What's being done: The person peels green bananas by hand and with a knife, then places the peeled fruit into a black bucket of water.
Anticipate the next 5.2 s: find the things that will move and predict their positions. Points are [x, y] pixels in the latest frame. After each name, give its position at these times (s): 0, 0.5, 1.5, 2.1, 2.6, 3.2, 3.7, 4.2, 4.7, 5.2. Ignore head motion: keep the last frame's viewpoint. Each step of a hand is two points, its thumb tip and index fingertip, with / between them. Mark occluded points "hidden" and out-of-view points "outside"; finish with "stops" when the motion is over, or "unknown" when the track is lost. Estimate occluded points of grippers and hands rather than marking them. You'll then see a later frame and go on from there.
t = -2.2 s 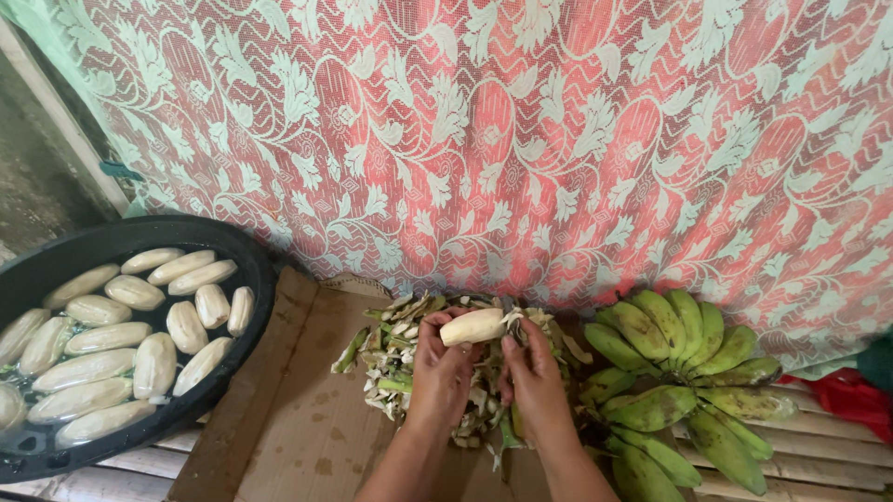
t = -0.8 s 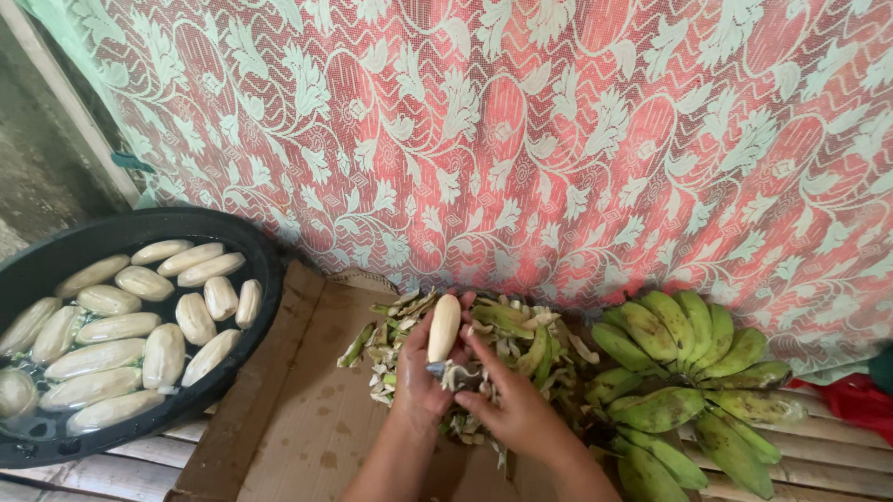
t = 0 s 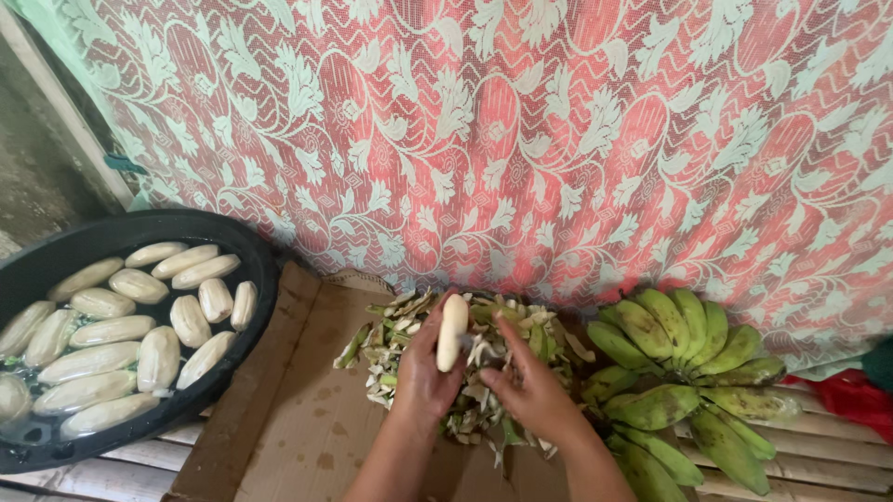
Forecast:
peeled pale banana: [452, 332] [452, 334] [467, 338] [468, 343] [464, 344] [473, 354] [473, 357] [371, 289] [206, 276] [206, 276]
yellow-handled knife: [488, 360] [478, 364] [477, 375] [494, 362] [489, 370] [512, 356] [502, 362] [552, 368] [652, 363] [753, 372]
left hand: [438, 313]/[454, 290] [436, 314]/[468, 307] [452, 317]/[484, 317] [457, 322]/[485, 320] [450, 320]/[479, 317] [464, 325]/[481, 316] [465, 332]/[480, 321] [364, 286]/[372, 271] [561, 322]/[570, 295] [684, 402]/[674, 357]
right hand: [483, 372]/[502, 315] [463, 380]/[485, 315] [473, 388]/[499, 314] [481, 376]/[503, 315] [478, 389]/[502, 319] [502, 362]/[514, 321] [495, 378]/[498, 321] [543, 335]/[541, 305] [664, 322]/[658, 305] [808, 348]/[780, 318]

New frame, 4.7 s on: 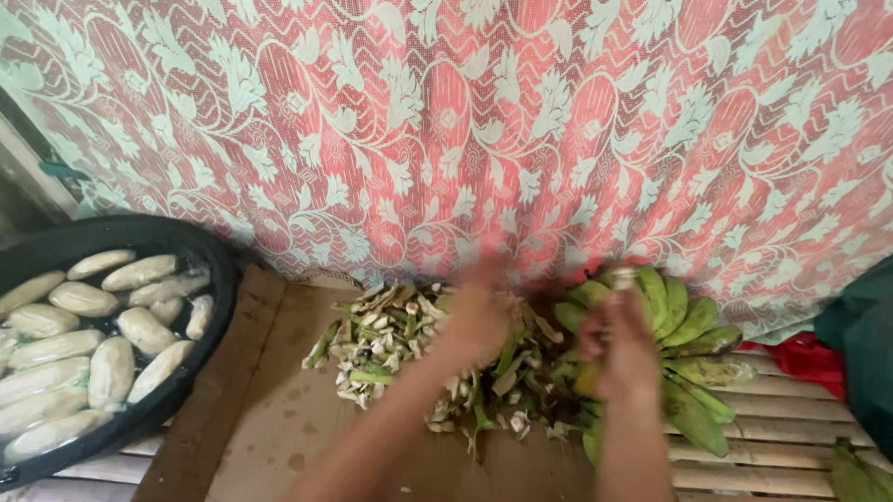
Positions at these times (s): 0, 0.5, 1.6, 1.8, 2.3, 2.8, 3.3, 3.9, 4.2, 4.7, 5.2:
single green banana: [618, 377] [626, 378] [415, 295] [420, 295] [427, 303] [437, 298] [424, 318] [429, 329] [439, 318] [439, 325] [424, 327]
yellow-handled knife: [604, 335] [696, 335] [465, 356] [474, 357] [477, 359] [489, 356] [465, 349] [524, 342] [509, 348] [502, 339] [483, 357]
left hand: [518, 302]/[525, 276] [638, 371]/[628, 329] [407, 300]/[403, 282] [413, 302]/[404, 279] [415, 305]/[419, 284] [427, 309]/[425, 289] [419, 296]/[411, 279] [441, 329]/[431, 296] [440, 333]/[442, 300] [438, 329]/[446, 303] [427, 331]/[434, 306]
right hand: [613, 294]/[608, 279] [742, 308]/[717, 283] [457, 324]/[458, 320] [469, 316]/[473, 321] [470, 318]/[470, 317] [494, 310]/[485, 314] [452, 356]/[461, 329] [525, 291]/[527, 301] [493, 313]/[511, 278] [470, 302]/[519, 266] [456, 330]/[456, 296]

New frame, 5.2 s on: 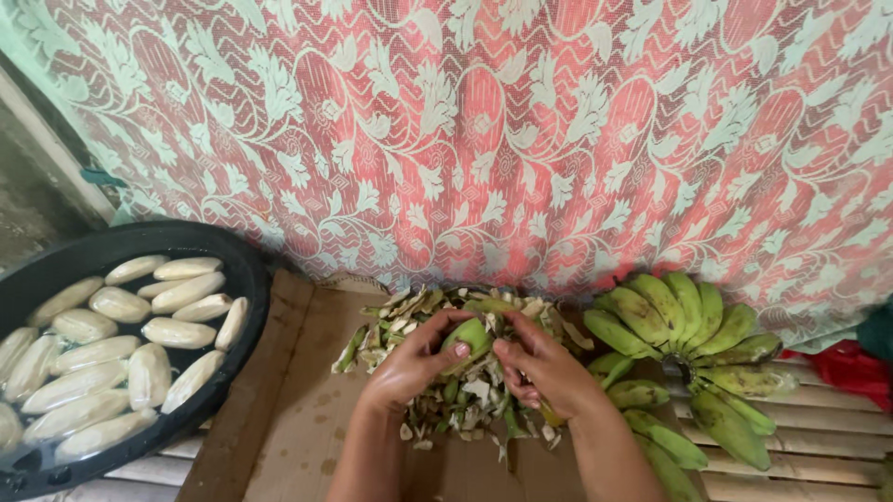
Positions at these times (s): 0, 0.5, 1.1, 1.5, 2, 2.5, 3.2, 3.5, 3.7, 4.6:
single green banana: [466, 343] [481, 349] [438, 312] [442, 310] [444, 310] [438, 310] [444, 311] [444, 308] [448, 310] [463, 316]
yellow-handled knife: [523, 374] [533, 377] [532, 367] [509, 369] [490, 375] [490, 375] [496, 381] [500, 380] [502, 382] [511, 381]
left hand: [466, 347]/[471, 320] [481, 364]/[484, 334] [407, 304]/[438, 288] [419, 305]/[438, 289] [423, 305]/[436, 292] [428, 304]/[437, 296] [432, 307]/[435, 290] [432, 310]/[424, 286] [436, 308]/[437, 287] [457, 318]/[449, 289]
right hand: [497, 346]/[493, 310] [508, 345]/[496, 323] [512, 331]/[519, 305] [501, 330]/[508, 294] [473, 357]/[479, 316] [469, 354]/[470, 313] [473, 355]/[472, 316] [483, 344]/[473, 315] [480, 351]/[475, 315] [497, 334]/[488, 310]

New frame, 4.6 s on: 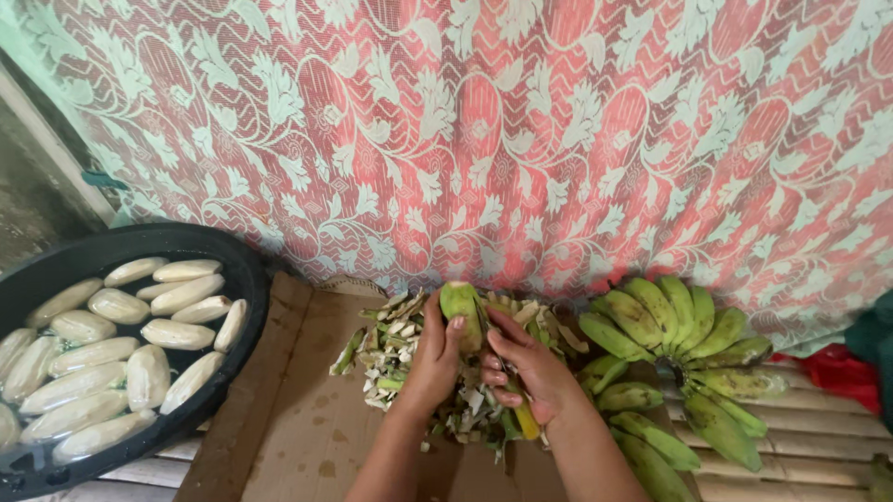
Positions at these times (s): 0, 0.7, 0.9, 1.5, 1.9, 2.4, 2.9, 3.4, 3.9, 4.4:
single green banana: [462, 315] [428, 308] [432, 309] [432, 308] [437, 307] [446, 310] [444, 314] [467, 325] stops
yellow-handled knife: [509, 379] [487, 361] [469, 362] [478, 377] [495, 383] [498, 382] [498, 380] [514, 373] [520, 387] [531, 380]
left hand: [456, 317]/[448, 289] [407, 301]/[424, 282] [408, 302]/[427, 286] [408, 300]/[427, 283] [421, 308]/[417, 284] [441, 310]/[436, 280] [418, 308]/[429, 285] [443, 312]/[463, 295] [463, 317]/[466, 292] [459, 318]/[465, 290]
right hand: [496, 333]/[487, 310] [477, 352]/[490, 303] [450, 369]/[460, 312] [459, 368]/[457, 315] [475, 347]/[469, 313] [476, 350]/[473, 318] [488, 339]/[475, 314] [490, 347]/[497, 300] [493, 346]/[493, 305] [510, 332]/[498, 302]

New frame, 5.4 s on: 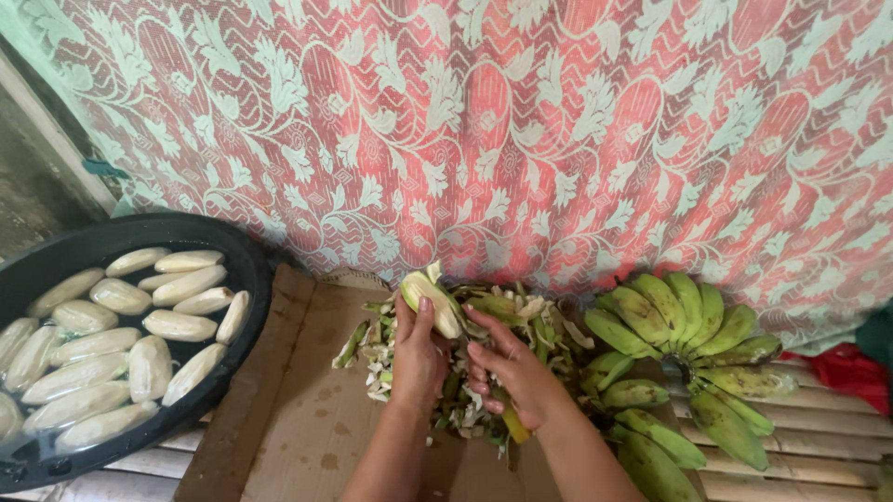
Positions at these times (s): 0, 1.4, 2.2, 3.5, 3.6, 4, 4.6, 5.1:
single green banana: [431, 304] [460, 314] [469, 320] [435, 313] [435, 308] [442, 309] [460, 315] [463, 319]
yellow-handled knife: [494, 382] [525, 380] [533, 374] [488, 390] [498, 386] [509, 390] [516, 385] [527, 381]
left hand: [423, 302]/[418, 279] [457, 312]/[437, 273] [465, 317]/[455, 276] [416, 306]/[429, 292] [417, 302]/[426, 284] [429, 304]/[424, 286] [449, 307]/[446, 286] [450, 305]/[454, 293]
right hand: [472, 350]/[468, 314] [498, 348]/[484, 318] [511, 342]/[500, 316] [466, 362]/[469, 325] [479, 357]/[476, 324] [481, 360]/[476, 325] [492, 344]/[484, 316] [499, 362]/[494, 319]

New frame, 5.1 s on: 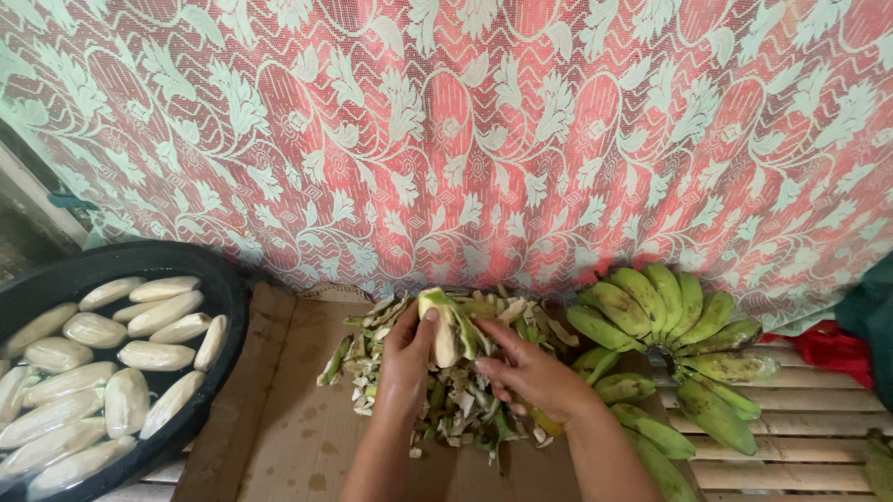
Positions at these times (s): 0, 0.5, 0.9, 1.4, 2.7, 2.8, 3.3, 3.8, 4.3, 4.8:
single green banana: [444, 325] [458, 327] [460, 329] [454, 328] [422, 318] [420, 316] [423, 317] [432, 321] [433, 325] [441, 319]
yellow-handled knife: [509, 382] [514, 386] [516, 384] [523, 382] [467, 368] [465, 366] [476, 382] [498, 388] [491, 390] [506, 391]
left hand: [429, 312]/[434, 300] [459, 325]/[447, 295] [459, 329]/[449, 299] [448, 328]/[452, 296] [410, 316]/[420, 301] [409, 313]/[418, 300] [417, 316]/[426, 293] [426, 321]/[434, 299] [439, 327]/[422, 296] [451, 330]/[429, 290]
right hand: [480, 365]/[474, 322] [482, 356]/[482, 313] [488, 346]/[485, 313] [498, 336]/[488, 309] [450, 366]/[452, 321] [454, 363]/[453, 319] [457, 370]/[455, 318] [475, 372]/[464, 328] [468, 353]/[466, 324] [482, 356]/[472, 321]

